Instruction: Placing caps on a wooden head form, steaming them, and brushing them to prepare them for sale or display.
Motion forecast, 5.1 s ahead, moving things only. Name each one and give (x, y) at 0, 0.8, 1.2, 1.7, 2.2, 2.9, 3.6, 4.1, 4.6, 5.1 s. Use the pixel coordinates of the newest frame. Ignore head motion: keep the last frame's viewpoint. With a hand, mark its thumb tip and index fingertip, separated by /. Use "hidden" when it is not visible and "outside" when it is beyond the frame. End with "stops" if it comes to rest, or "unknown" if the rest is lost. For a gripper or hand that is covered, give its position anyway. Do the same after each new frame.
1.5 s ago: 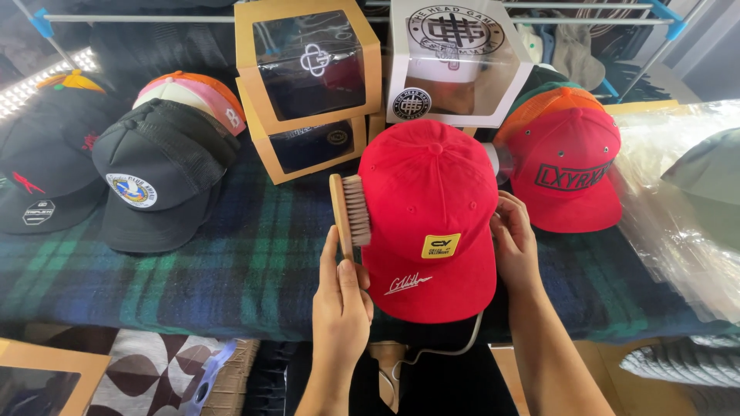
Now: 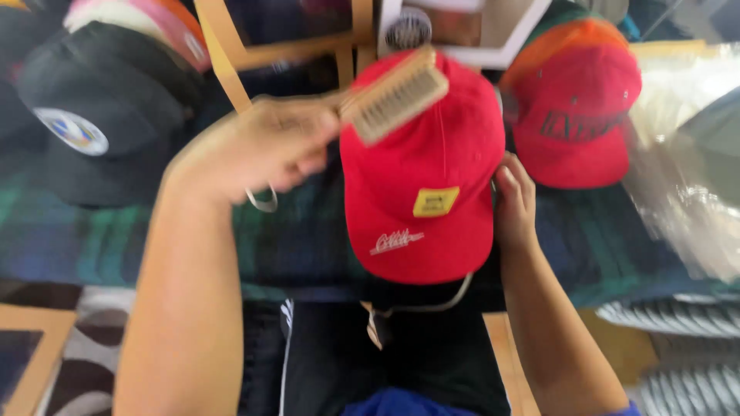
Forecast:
wooden bristle brush: (387, 98) (387, 65) (401, 62) (401, 62) (398, 60) (540, 96) (540, 130) (543, 139) (531, 116) (497, 94)
left hand: (328, 121)/(354, 114) (352, 86)/(358, 50) (371, 86)/(371, 43) (375, 90)/(372, 46) (367, 72)/(374, 43) (531, 104)/(516, 109) (505, 131)/(511, 130) (469, 168)/(497, 148) (475, 139)/(529, 101) (473, 118)/(472, 74)
right hand: (507, 170)/(484, 163) (496, 161)/(481, 169) (498, 163)/(481, 170) (497, 162)/(480, 171) (496, 160)/(481, 171) (503, 168)/(476, 160) (500, 163)/(483, 147) (503, 165)/(483, 155) (510, 163)/(485, 157) (518, 164)/(491, 156)

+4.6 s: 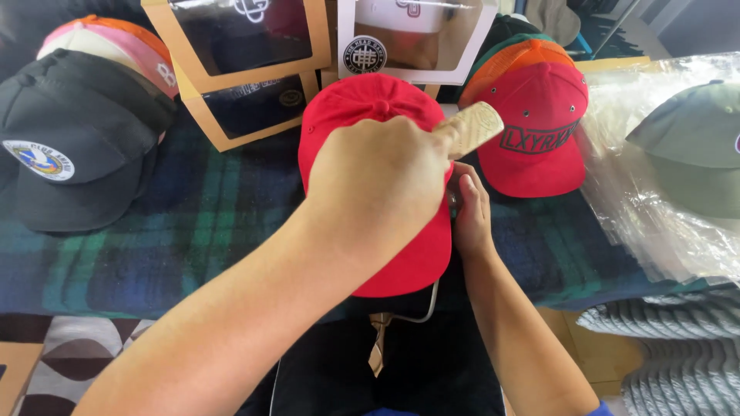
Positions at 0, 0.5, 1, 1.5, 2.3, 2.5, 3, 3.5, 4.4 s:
wooden bristle brush: (465, 132) (430, 112) (312, 80) (286, 156) (273, 214) (274, 215) (275, 238) (414, 269) (463, 123)
left hand: (414, 154)/(464, 118) (408, 136)/(409, 94) (282, 103)/(300, 89) (268, 172)/(277, 161) (240, 239)/(254, 216) (242, 238)/(255, 216) (245, 288)/(255, 248) (378, 308)/(400, 279) (442, 132)/(429, 137)
right hand: (465, 176)/(443, 170) (473, 176)/(449, 169) (456, 178)/(438, 177) (460, 174)/(440, 177) (460, 178)/(439, 180) (463, 173)/(442, 177) (452, 173)/(437, 180) (459, 170)/(449, 188) (464, 168)/(438, 163)

